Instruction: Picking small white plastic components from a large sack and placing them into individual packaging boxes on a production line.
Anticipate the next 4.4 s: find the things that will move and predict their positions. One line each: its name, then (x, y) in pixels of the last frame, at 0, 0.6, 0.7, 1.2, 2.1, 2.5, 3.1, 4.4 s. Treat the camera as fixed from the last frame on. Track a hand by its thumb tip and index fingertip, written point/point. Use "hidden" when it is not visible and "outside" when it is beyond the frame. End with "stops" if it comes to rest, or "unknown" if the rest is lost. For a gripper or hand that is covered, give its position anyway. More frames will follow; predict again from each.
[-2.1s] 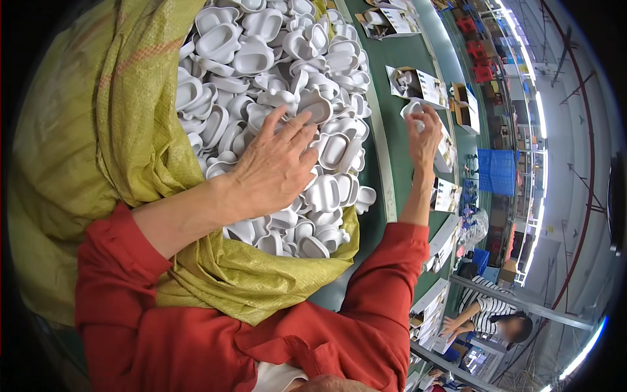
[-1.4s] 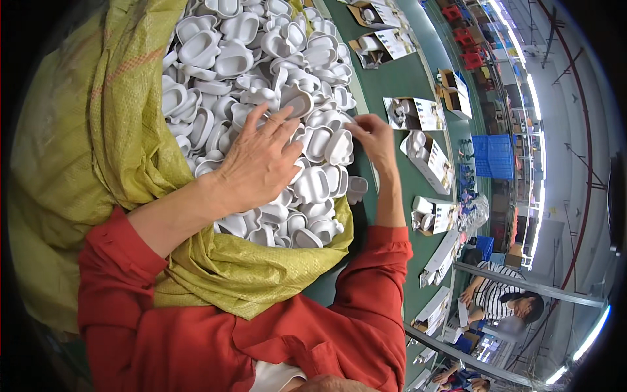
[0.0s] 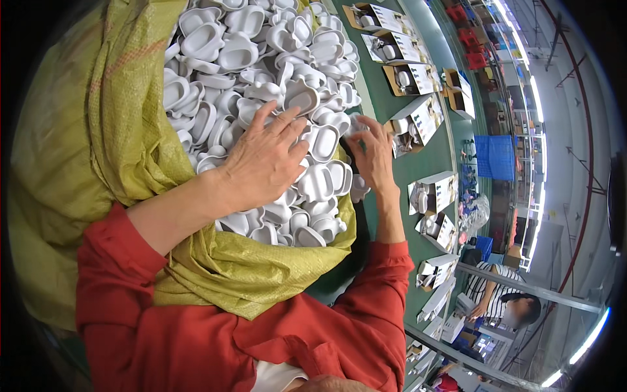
small white plastic component: hidden hidden hidden hidden (410, 141) (413, 169) hidden hidden
small white plastic component: hidden hidden hidden hidden (365, 143) (364, 142) (396, 100) (407, 112)
small white plastic component: hidden hidden hidden hidden (366, 117) (366, 117) (366, 117) (360, 105)
left hand: (295, 169)/(301, 143) (295, 169)/(300, 144) (297, 170)/(302, 144) (310, 192)/(310, 144) (275, 167)/(295, 139) (294, 234)/(307, 206) (261, 126)/(273, 96) (261, 138)/(268, 109)
right hand: (351, 141)/(355, 136) (348, 113)/(350, 100) (346, 112)/(348, 102) (421, 127)/(425, 124) (404, 146)/(409, 147) (362, 160)/(368, 152) (391, 111)/(394, 111) (369, 124)/(370, 115)

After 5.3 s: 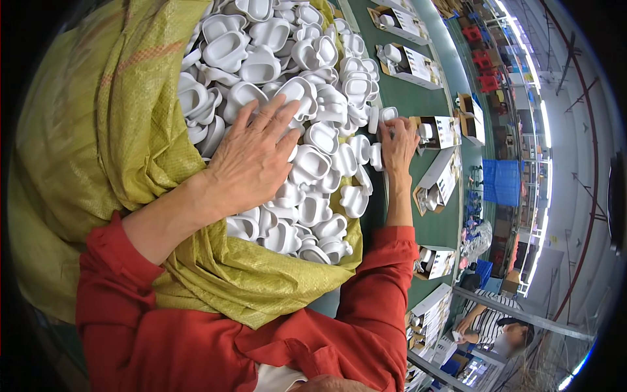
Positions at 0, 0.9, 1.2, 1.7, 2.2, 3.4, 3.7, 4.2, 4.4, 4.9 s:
small white plastic component: (389, 117) (402, 122) (409, 126) hidden hidden hidden hidden hidden hidden hidden
small white plastic component: hidden hidden (380, 121) (416, 109) (423, 141) hidden hidden hidden hidden hidden
small white plastic component: hidden hidden hidden (359, 89) (361, 89) (419, 153) (427, 186) hidden hidden hidden
small white plastic component: hidden hidden hidden hidden hidden hidden (386, 130) (416, 115) (422, 134) hidden
small white plastic component: hidden hidden hidden hidden hidden hidden hidden (398, 124) (398, 124) (417, 145)
left hand: (282, 163)/(291, 132) (282, 164)/(291, 133) (282, 165)/(291, 134) (283, 165)/(289, 136) (298, 177)/(300, 137) (279, 268)/(315, 242) (291, 215)/(309, 185) (298, 173)/(319, 148) (300, 174)/(323, 149) (302, 212)/(317, 181)
right hand: (383, 127)/(390, 124) (395, 136)/(404, 135) (416, 133)/(426, 128) (414, 108)/(418, 108) (346, 94)/(361, 91) (410, 142)/(415, 136) (385, 140)/(390, 130) (413, 123)/(417, 121) (432, 135)/(439, 131) (401, 134)/(404, 132)

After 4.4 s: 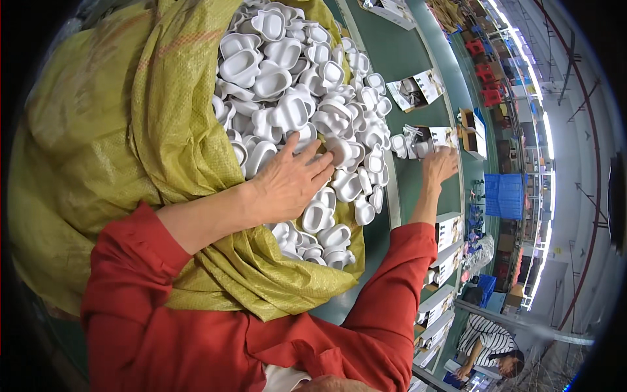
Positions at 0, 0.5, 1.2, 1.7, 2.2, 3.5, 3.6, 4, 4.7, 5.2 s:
small white plastic component: (399, 145) (414, 157) hidden hidden hidden hidden hidden hidden hidden hidden
small white plastic component: hidden hidden hidden hidden (383, 129) (411, 157) (411, 157) hidden hidden hidden
small white plastic component: hidden hidden hidden hidden (375, 111) (375, 111) (375, 111) (375, 111) (375, 111) (407, 223)
small white plastic component: hidden hidden hidden hidden hidden (392, 161) (396, 161) (417, 145) hidden hidden
small white plastic component: hidden hidden hidden hidden hidden hidden hidden (395, 170) (414, 128) (422, 160)
left hand: (306, 186)/(327, 163) (307, 221)/(322, 192) (306, 190)/(312, 155) (311, 189)/(308, 147) (308, 185)/(301, 146) stops
right hand: (430, 148)/(438, 145) (401, 148)/(404, 147) (429, 147)/(437, 148) (352, 70)/(363, 62) (372, 126)/(386, 118) (394, 175)/(401, 167) (393, 173)/(398, 168) (423, 145)/(429, 148) (416, 131)/(420, 131) (404, 228)/(408, 226)

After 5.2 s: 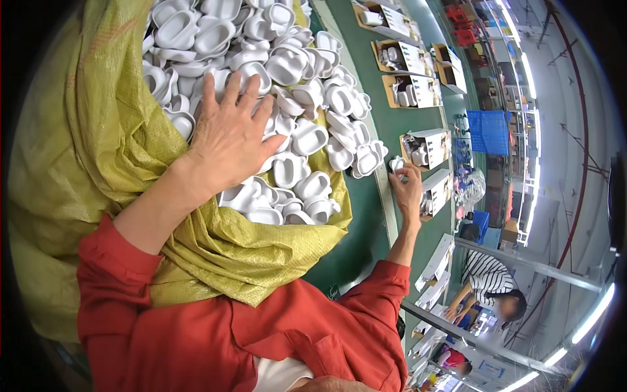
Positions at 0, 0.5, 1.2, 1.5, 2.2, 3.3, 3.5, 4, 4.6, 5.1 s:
small white plastic component: (398, 167) (403, 82) (403, 88) hidden hidden hidden hidden hidden hidden hidden
small white plastic component: hidden hidden (380, 99) (405, 99) (420, 147) hidden hidden hidden hidden hidden
small white plastic component: hidden hidden (368, 163) (368, 163) (368, 163) (406, 146) (420, 146) (417, 183) hidden hidden
small white plastic component: hidden hidden hidden hidden hidden (363, 166) (363, 166) (365, 157) (423, 88) hidden
right hand: (396, 173)/(400, 170) (401, 94)/(405, 96) (382, 105)/(387, 104) (411, 102)/(416, 103) (374, 187)/(373, 177) (387, 156)/(391, 154) (416, 142)/(420, 143) (362, 172)/(366, 166) (419, 86)/(426, 88) (341, 100)/(343, 93)

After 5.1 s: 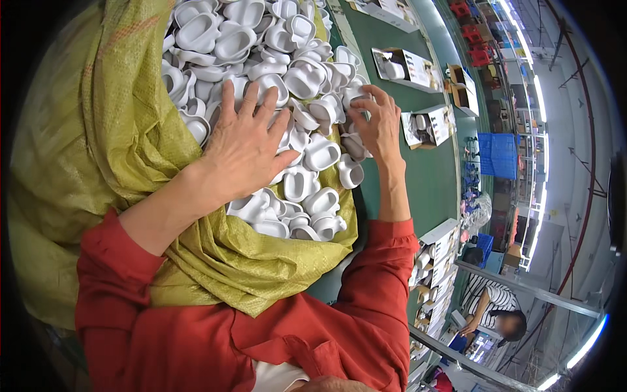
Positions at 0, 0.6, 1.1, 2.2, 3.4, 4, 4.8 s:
small white plastic component: (358, 101) (402, 110) hidden hidden hidden hidden hidden
small white plastic component: hidden hidden hidden (383, 154) (413, 195) hidden hidden
small white plastic component: hidden hidden hidden hidden (349, 173) (425, 184) hidden
small white plastic component: hidden hidden hidden hidden hidden (376, 139) (418, 110)
right hand: (351, 116)/(354, 109) (356, 125)/(355, 117) (358, 125)/(359, 116) (375, 168)/(382, 165) (399, 191)/(411, 187) (420, 188)/(424, 191) (414, 117)/(420, 119)

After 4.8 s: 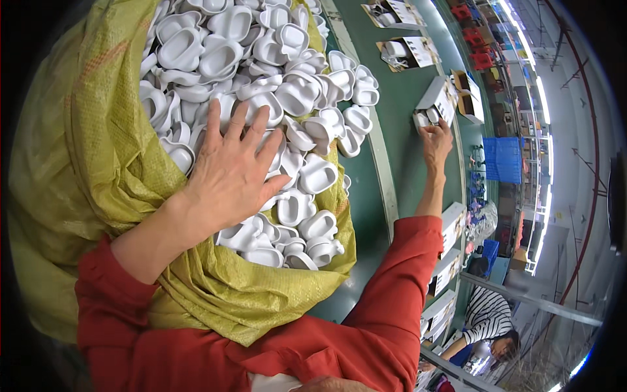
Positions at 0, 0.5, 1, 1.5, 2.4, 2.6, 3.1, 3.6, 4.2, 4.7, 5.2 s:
small white plastic component: (423, 121) (433, 156) hidden hidden hidden hidden hidden hidden hidden hidden hidden
small white plastic component: hidden hidden (418, 113) (426, 148) hidden hidden hidden hidden hidden hidden hidden
small white plastic component: hidden hidden (387, 86) (391, 112) hidden hidden hidden hidden hidden hidden hidden
small white plastic component: hidden hidden hidden hidden (388, 172) (402, 193) (417, 203) (416, 165) (409, 146) (447, 193) (447, 193)
small white plastic component: hidden hidden hidden hidden hidden hidden hidden (355, 153) (355, 153) (331, 128) (344, 110)
left hand: (279, 176)/(272, 130) (279, 177)/(273, 131) (281, 176)/(273, 129) (282, 175)/(274, 129) (266, 166)/(268, 121) (268, 164)/(275, 118) (287, 128)/(288, 102) (280, 134)/(290, 102) (114, 231)/(105, 143) (107, 218)/(100, 135) (116, 208)/(126, 142)
right hand: (419, 128)/(425, 129) (404, 117)/(405, 107) (415, 120)/(418, 119) (387, 118)/(393, 120) (329, 124)/(344, 110) (334, 128)/(346, 121) (361, 124)/(369, 126) (386, 127)/(392, 127) (390, 134)/(398, 128) (328, 148)/(331, 142) (339, 122)/(343, 120)

